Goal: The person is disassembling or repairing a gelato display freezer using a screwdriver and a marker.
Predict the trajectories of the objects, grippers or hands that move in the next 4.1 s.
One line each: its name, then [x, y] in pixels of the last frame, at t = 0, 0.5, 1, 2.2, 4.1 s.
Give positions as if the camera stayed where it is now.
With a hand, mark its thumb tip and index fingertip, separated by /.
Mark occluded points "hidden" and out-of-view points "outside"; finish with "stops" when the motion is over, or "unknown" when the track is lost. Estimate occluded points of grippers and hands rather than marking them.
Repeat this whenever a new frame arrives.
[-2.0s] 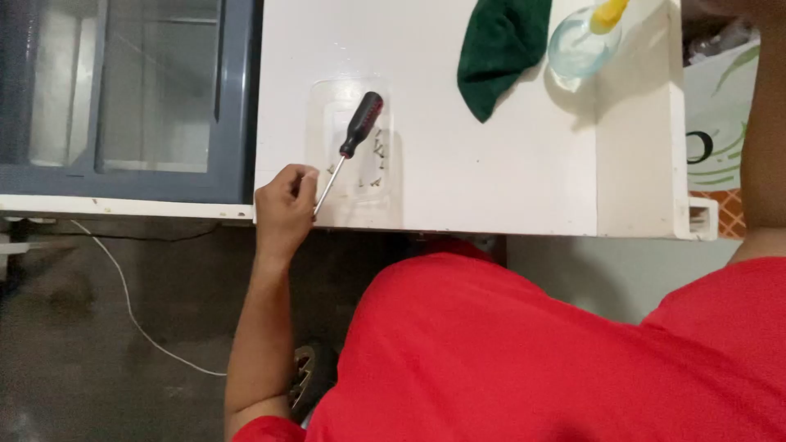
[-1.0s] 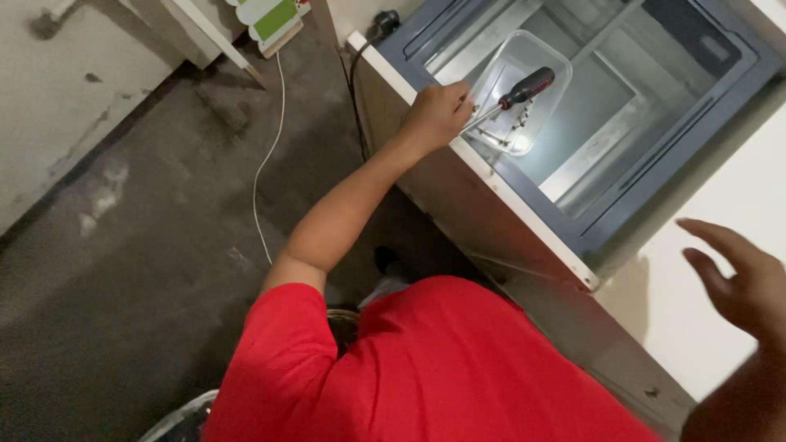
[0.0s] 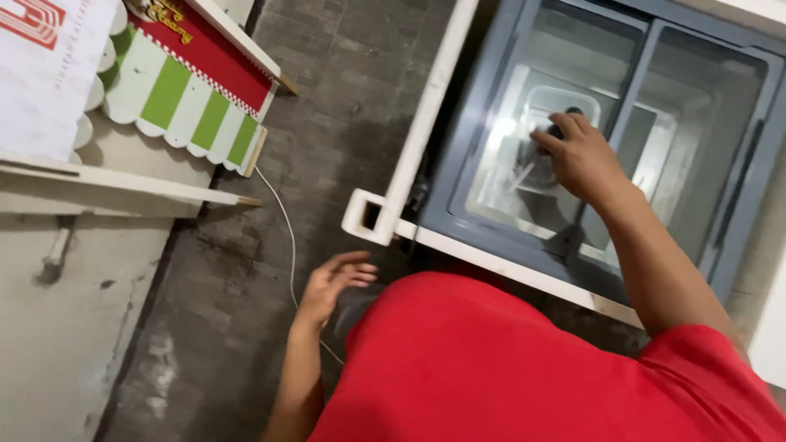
black and red screwdriver: [548, 142] [658, 200] [577, 202] [328, 284] hidden
white gelato freezer cart: [614, 147] [614, 147] [614, 147] [574, 136] [543, 100]
left hand: [350, 267]/[362, 255] [231, 313]/[232, 326] [249, 134]/[253, 131] outside outside
right hand: [558, 156]/[538, 139] [641, 198]/[637, 198] [560, 190]/[561, 187] [341, 283]/[342, 295] [382, 298]/[383, 311]

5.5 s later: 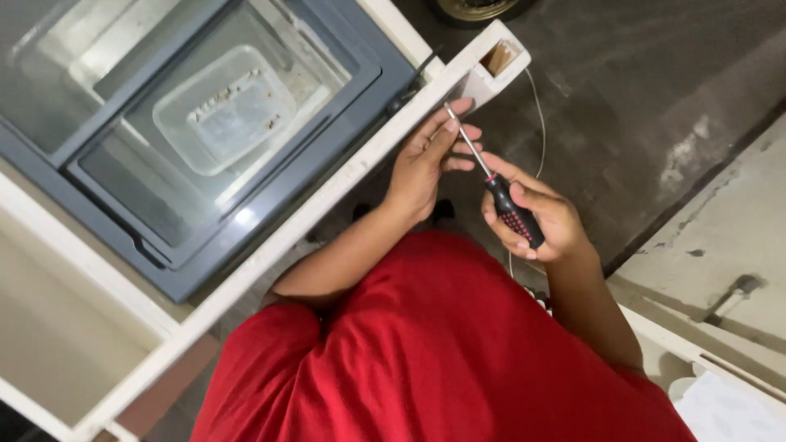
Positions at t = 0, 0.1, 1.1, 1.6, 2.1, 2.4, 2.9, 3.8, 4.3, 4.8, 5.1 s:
black and red screwdriver: [494, 182] [497, 177] [508, 169] [507, 172] [502, 177] [505, 172] [501, 177] [508, 177] [505, 168] stops
left hand: [451, 122]/[467, 103] [453, 123]/[467, 103] [476, 134]/[494, 143] [467, 128]/[488, 135] [462, 128]/[483, 139] [459, 126]/[479, 134] [454, 120]/[474, 129] [451, 115]/[472, 119] [443, 109]/[466, 112] [474, 134]/[490, 134] [483, 142]/[497, 145]
right hand: [520, 182]/[484, 154] [527, 180]/[488, 152] [528, 167]/[498, 162] [544, 163]/[493, 154] [516, 220]/[518, 183] [546, 206]/[513, 176] [528, 215]/[521, 184] [538, 215]/[519, 176] [526, 207]/[531, 162] [551, 192]/[517, 176] [549, 213]/[541, 167]

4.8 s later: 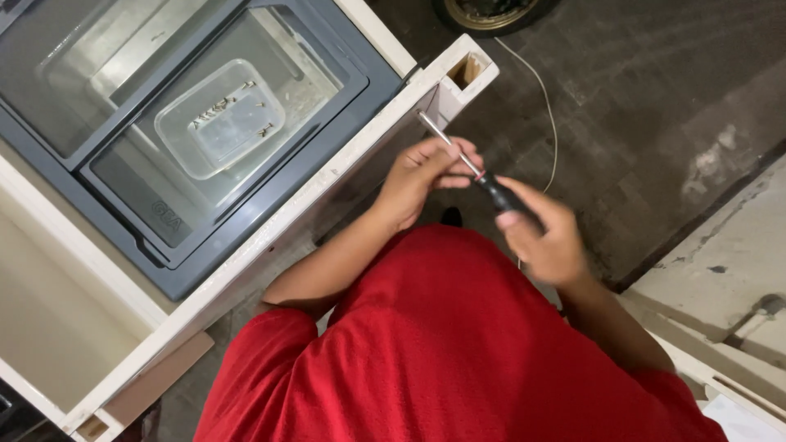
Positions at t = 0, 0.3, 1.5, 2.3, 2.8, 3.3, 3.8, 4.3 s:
black and red screwdriver: [483, 177] [483, 177] [485, 176] [483, 179] [509, 185] [566, 164] [568, 163] [565, 153]
small metal screw: [420, 113] [420, 115] [421, 114] [429, 119] [442, 129] hidden hidden hidden
left hand: [449, 146]/[467, 146] [458, 153]/[475, 156] [446, 137]/[467, 138] [416, 117]/[430, 109] [412, 117]/[422, 110] [403, 119]/[410, 112] [405, 111]/[413, 113] [402, 107]/[414, 101]
right hand: [525, 203]/[495, 187] [520, 225]/[515, 178] [520, 207]/[512, 186] [490, 208]/[496, 190] [523, 216]/[536, 190] [585, 196]/[589, 169] [591, 192]/[590, 168] [584, 182]/[585, 157]

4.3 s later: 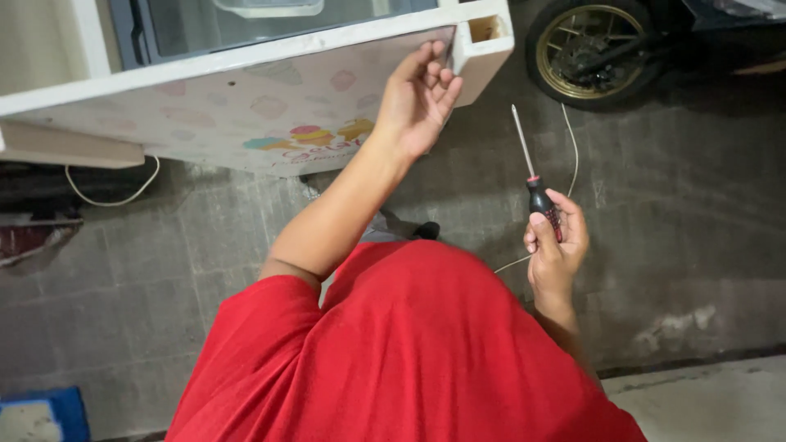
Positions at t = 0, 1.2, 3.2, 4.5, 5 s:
black and red screwdriver: [534, 182] [623, 78] outside hidden hidden
left hand: [422, 48]/[435, 49] outside unknown
right hand: [534, 215]/[548, 195] [629, 120]/[620, 101] outside outside outside

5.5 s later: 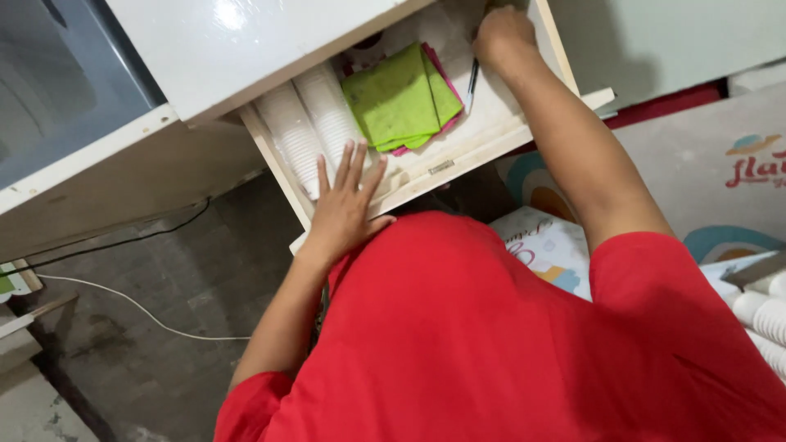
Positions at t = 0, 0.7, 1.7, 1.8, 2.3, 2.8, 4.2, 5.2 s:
white wooden drawer: [411, 117] [411, 117] [411, 117] [411, 117] [408, 117] [388, 80] hidden hidden
cream marker pen: hidden [503, 81] [532, 61] [529, 61] [579, 58] [554, 43] outside outside
black marker cap: hidden [451, 92] [381, 189] [381, 197] [385, 202] [349, 157] outside hidden
left hand: [392, 223]/[382, 157] [410, 156]/[400, 113] [390, 193]/[382, 192] [388, 201]/[379, 195] [392, 208]/[381, 194] [356, 159]/[341, 151] outside outside
right hand: [474, 53]/[490, 50] [543, 73]/[533, 73] [521, 62]/[522, 59] [516, 66]/[515, 59] [559, 61]/[555, 52] [541, 46]/[552, 28] outside outside

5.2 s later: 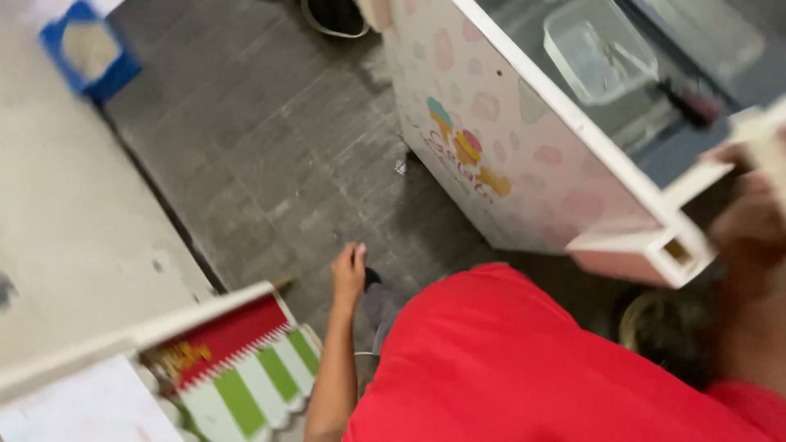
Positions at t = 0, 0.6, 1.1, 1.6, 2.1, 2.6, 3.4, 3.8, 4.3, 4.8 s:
cream marker pen: [700, 178] outside [580, 339] [574, 186] [589, 186] stops
black marker cap: hidden [507, 121] [606, 148] [701, 174] [710, 173] stops
left hand: [363, 248]/[359, 252] [503, 132]/[520, 123] [677, 137]/[698, 150] [665, 183]/[683, 205] [676, 186]/[681, 199] [674, 184]/[680, 200] [674, 186]/[683, 205] stops
right hand: [756, 160]/[723, 145] outside [593, 335]/[627, 357] [598, 185]/[596, 202] [617, 184]/[608, 197] [617, 189]/[606, 199] stops

